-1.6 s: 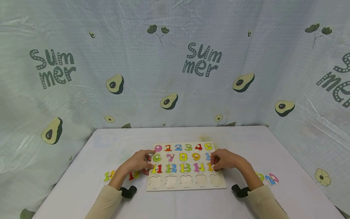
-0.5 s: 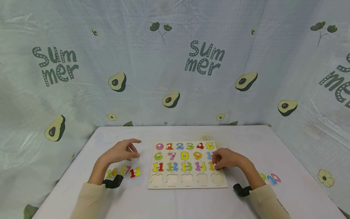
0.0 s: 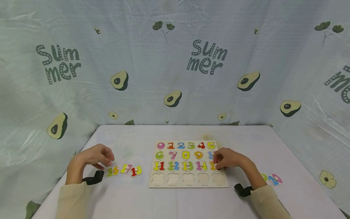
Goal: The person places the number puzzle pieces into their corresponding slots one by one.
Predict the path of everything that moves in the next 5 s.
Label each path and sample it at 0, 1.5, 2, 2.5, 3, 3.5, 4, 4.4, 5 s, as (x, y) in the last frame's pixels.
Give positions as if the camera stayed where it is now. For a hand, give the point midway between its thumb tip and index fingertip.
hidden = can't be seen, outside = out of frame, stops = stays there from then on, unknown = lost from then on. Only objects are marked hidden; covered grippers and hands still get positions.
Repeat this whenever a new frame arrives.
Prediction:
green and orange number 16 puzzle piece: (113, 172) (129, 165) (151, 169) (158, 176) stops
left hand: (111, 163) (128, 164) (148, 168) (157, 177) (158, 179) (158, 179) (158, 176) (143, 159) (123, 161)
right hand: (213, 166) (216, 162) (216, 160) stops

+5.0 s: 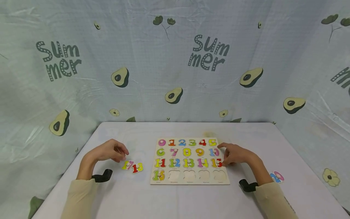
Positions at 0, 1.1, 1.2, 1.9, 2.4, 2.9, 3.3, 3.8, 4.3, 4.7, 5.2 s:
yellow and pink number 17 puzzle piece: (128, 165) (128, 165) (128, 165) (129, 162) (136, 158) (149, 159) (161, 163) (170, 170) (173, 173) stops
left hand: (125, 157) (127, 165) (127, 165) (127, 162) (135, 158) (148, 159) (160, 163) (170, 169) (172, 173) stops

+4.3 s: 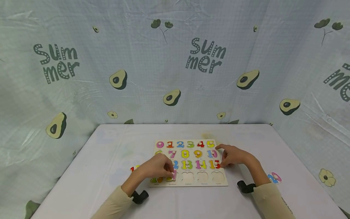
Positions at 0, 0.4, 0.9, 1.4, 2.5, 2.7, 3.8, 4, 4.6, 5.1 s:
left hand: (171, 175) (172, 177) (172, 178) (171, 178) (165, 172) (160, 168) (140, 169) (140, 169) (133, 170) (135, 168)

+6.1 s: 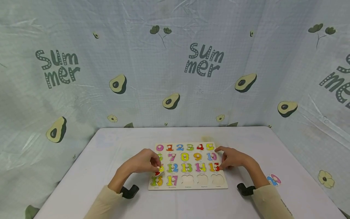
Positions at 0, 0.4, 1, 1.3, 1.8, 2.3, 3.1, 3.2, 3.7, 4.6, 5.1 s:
red and yellow number 18 puzzle piece: (159, 171) (169, 173) (179, 178) (183, 179) (186, 181) stops
left hand: (157, 170) (166, 172) (177, 177) (181, 179) (185, 181) (187, 182) (189, 181) (188, 181) (189, 182) (186, 176) (159, 151)

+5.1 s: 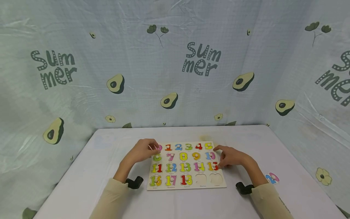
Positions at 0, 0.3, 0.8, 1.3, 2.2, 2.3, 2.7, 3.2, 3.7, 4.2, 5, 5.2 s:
yellow and green number 19 puzzle piece: hidden hidden hidden (258, 176) (258, 176) (258, 176) (257, 176) (257, 176) (253, 169) (246, 162) (233, 157) (227, 158)
right hand: (213, 159) (213, 159) (214, 158) (218, 150) (251, 168) (253, 170) (254, 174) (255, 176) (251, 169) (242, 162) (229, 156) (223, 157)

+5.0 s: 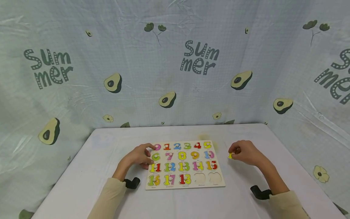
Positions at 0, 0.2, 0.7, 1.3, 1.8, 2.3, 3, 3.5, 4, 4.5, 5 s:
yellow and green number 19 puzzle piece: (232, 156) (226, 157) (215, 164) (203, 177) (202, 180) stops
right hand: (228, 156) (222, 156) (210, 162) (199, 176) (197, 178) (195, 179) (195, 179) (195, 181) (194, 181) (204, 174) (220, 166)

